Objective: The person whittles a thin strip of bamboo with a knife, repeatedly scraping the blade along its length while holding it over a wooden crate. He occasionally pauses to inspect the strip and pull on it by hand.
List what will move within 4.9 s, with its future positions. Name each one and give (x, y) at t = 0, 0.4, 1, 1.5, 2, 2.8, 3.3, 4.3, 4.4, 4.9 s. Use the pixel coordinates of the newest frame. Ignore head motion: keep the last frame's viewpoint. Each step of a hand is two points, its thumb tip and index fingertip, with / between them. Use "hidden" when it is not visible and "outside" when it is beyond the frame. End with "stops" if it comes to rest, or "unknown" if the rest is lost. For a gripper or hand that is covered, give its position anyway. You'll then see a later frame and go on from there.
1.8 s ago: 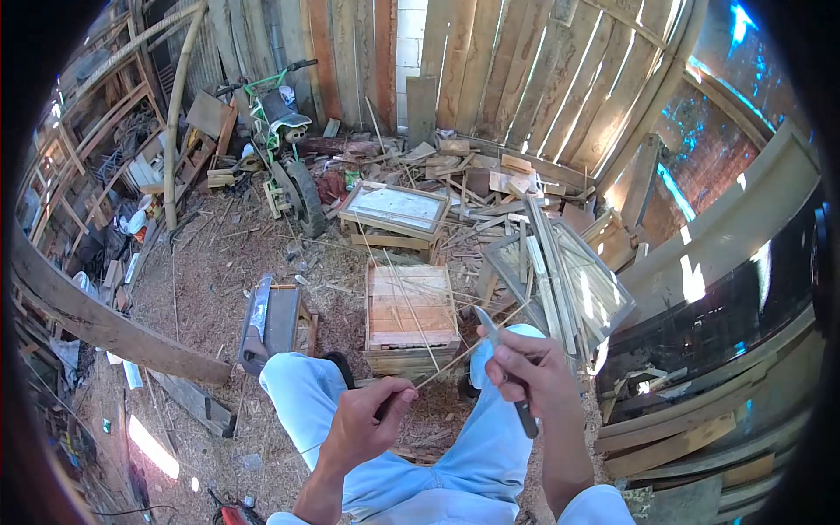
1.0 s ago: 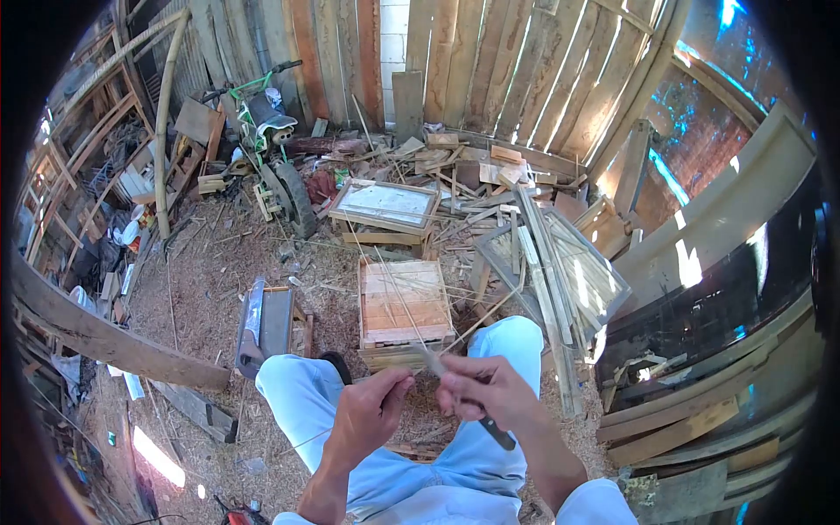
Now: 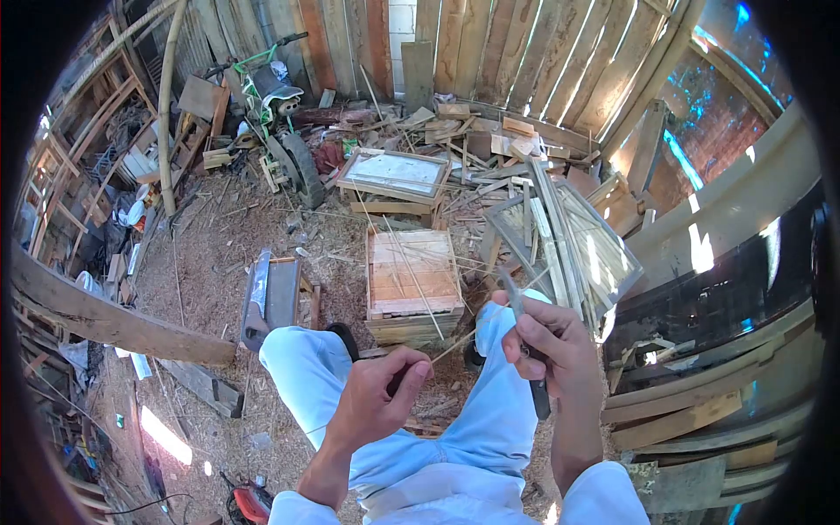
knife with dark handle: (528, 341) (531, 332) (483, 366) (509, 338) (523, 332) (494, 359) (508, 346) (533, 330) (547, 323) (501, 358)
thin bamboo strip: (433, 361) (438, 351) (439, 345) (437, 346) (430, 349) (428, 348) (430, 352) (420, 349) (413, 350) (414, 336)
left hand: (423, 363)/(422, 364) (428, 357)/(429, 360) (430, 353)/(436, 345) (432, 352)/(431, 347) (425, 359)/(422, 350) (420, 351)/(424, 352) (420, 354)/(424, 356) (415, 358)/(414, 353) (405, 355)/(404, 350) (409, 338)/(412, 341)
right hand: (525, 315)/(499, 292) (530, 306)/(509, 281) (471, 350)/(447, 335) (492, 324)/(472, 309) (511, 310)/(489, 298) (479, 339)/(454, 322) (496, 322)/(476, 318) (526, 301)/(507, 287) (544, 289)/(524, 278) (489, 333)/(471, 299)

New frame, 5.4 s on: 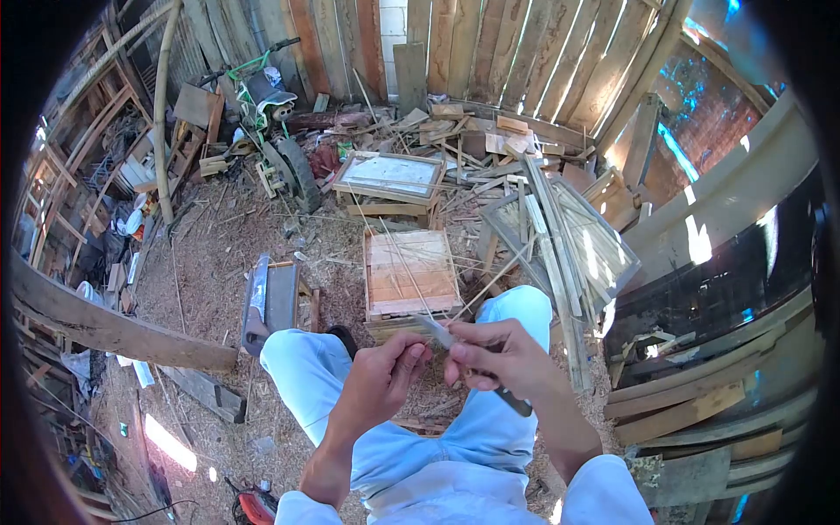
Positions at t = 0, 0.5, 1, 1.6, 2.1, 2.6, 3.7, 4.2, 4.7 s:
knife with dark handle: (474, 365) (489, 358) (530, 326) (497, 365) (496, 366) (468, 387) (455, 387) (472, 377) (513, 350)
thin bamboo strip: (432, 339) (427, 346) (420, 353) (423, 354) (418, 379) (408, 390) (405, 379) (404, 380) (389, 371)
left hand: (422, 345)/(425, 345) (418, 354)/(419, 351) (411, 361)/(412, 357) (414, 360)/(414, 355) (413, 384)/(413, 379) (406, 396)/(406, 391) (402, 383)/(403, 378) (400, 385)/(401, 382) (385, 376)/(387, 378)
right hand: (460, 345)/(437, 328) (472, 333)/(452, 320) (516, 300)/(497, 286) (479, 337)/(457, 321) (478, 347)/(462, 332) (455, 369)/(440, 357) (441, 368)/(423, 353) (458, 355)/(442, 339) (500, 322)/(487, 298)

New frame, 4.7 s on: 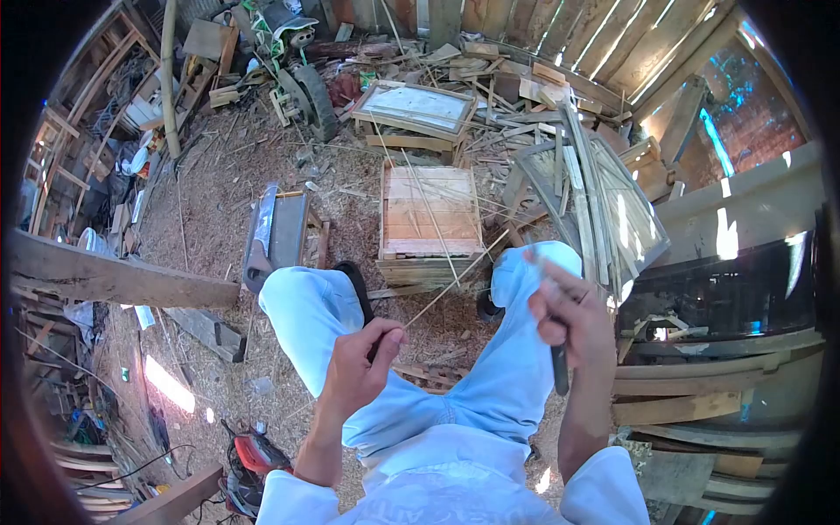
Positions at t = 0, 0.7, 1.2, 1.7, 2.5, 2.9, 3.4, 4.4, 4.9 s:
knife with dark handle: (553, 319) (507, 329) (502, 338) (494, 340) (543, 315) (553, 311) (476, 306) (403, 105) outside
thin bamboo strip: (406, 327) (425, 329) (426, 323) (422, 322) (416, 340) (412, 340) (381, 186) (155, 229) (158, 130)
left hand: (401, 333)/(402, 334) (424, 334)/(421, 327) (422, 330)/(418, 323) (410, 328)/(411, 323) (409, 342)/(412, 344) (406, 340)/(408, 343) (383, 214)/(387, 209) (98, 277)/(106, 267) (178, 288)/(181, 279)
right hand: (544, 285)/(530, 254) (492, 301)/(476, 281) (489, 307)/(468, 286) (485, 306)/(465, 282) (534, 277)/(512, 252) (545, 275)/(524, 249) (461, 269)/(449, 240) (383, 91)/(389, 104) unknown

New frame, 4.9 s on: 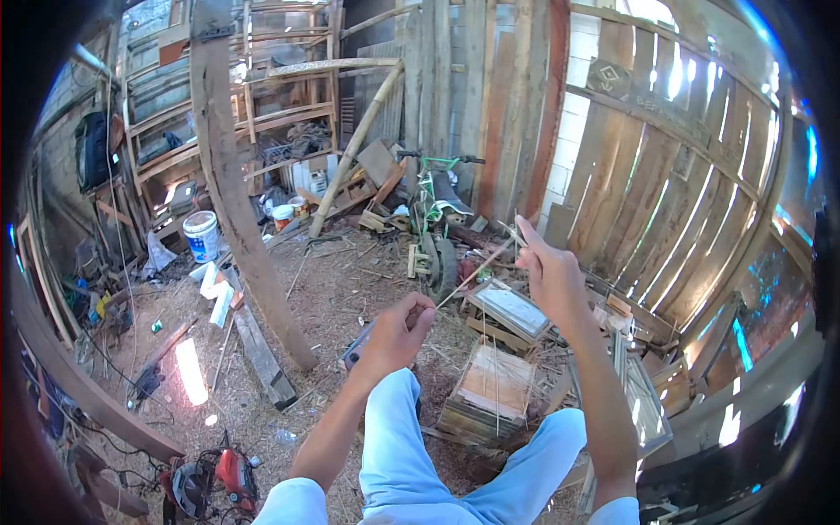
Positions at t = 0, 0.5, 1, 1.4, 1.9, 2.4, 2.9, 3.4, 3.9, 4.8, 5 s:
knife with dark handle: (530, 252) (517, 349) (529, 364) (560, 349) (552, 362) (533, 371) (531, 377) (538, 371) (562, 363) (553, 367) (576, 359)
thin bamboo strip: (480, 268) (558, 253) (572, 283) (567, 307) (562, 318) (564, 316) (573, 320) (570, 312) (573, 317) stops
left hand: (434, 313)/(433, 311) (488, 321)/(490, 320) (500, 339)/(501, 339) (496, 351)/(496, 351) (495, 357)/(495, 354) (495, 355)/(495, 353) (496, 358)/(497, 359) (496, 355)/(496, 351) (493, 356)/(494, 348) (499, 353)/(499, 349) (491, 358)/(492, 353)
right hand: (532, 249)/(523, 221) (510, 327)/(500, 306) (524, 341)/(512, 330) (556, 326)/(547, 320) (546, 342)/(536, 335) (526, 352)/(515, 347) (528, 354)/(516, 347) (532, 353)/(521, 343) (561, 337)/(550, 329) (550, 345)/(539, 334) (575, 334)/(565, 324)

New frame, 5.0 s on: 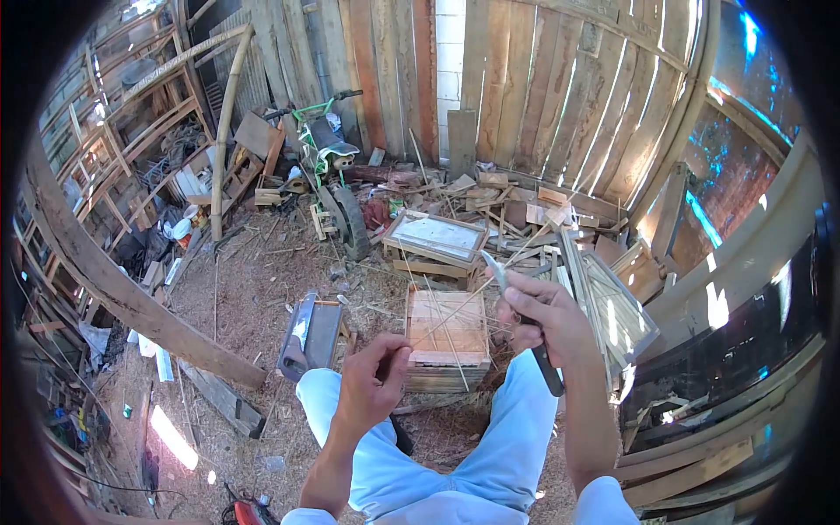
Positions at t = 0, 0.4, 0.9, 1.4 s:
left hand: (406, 352)/(405, 345) (403, 350)/(404, 344) (398, 345)/(397, 338) (390, 344)/(389, 336)

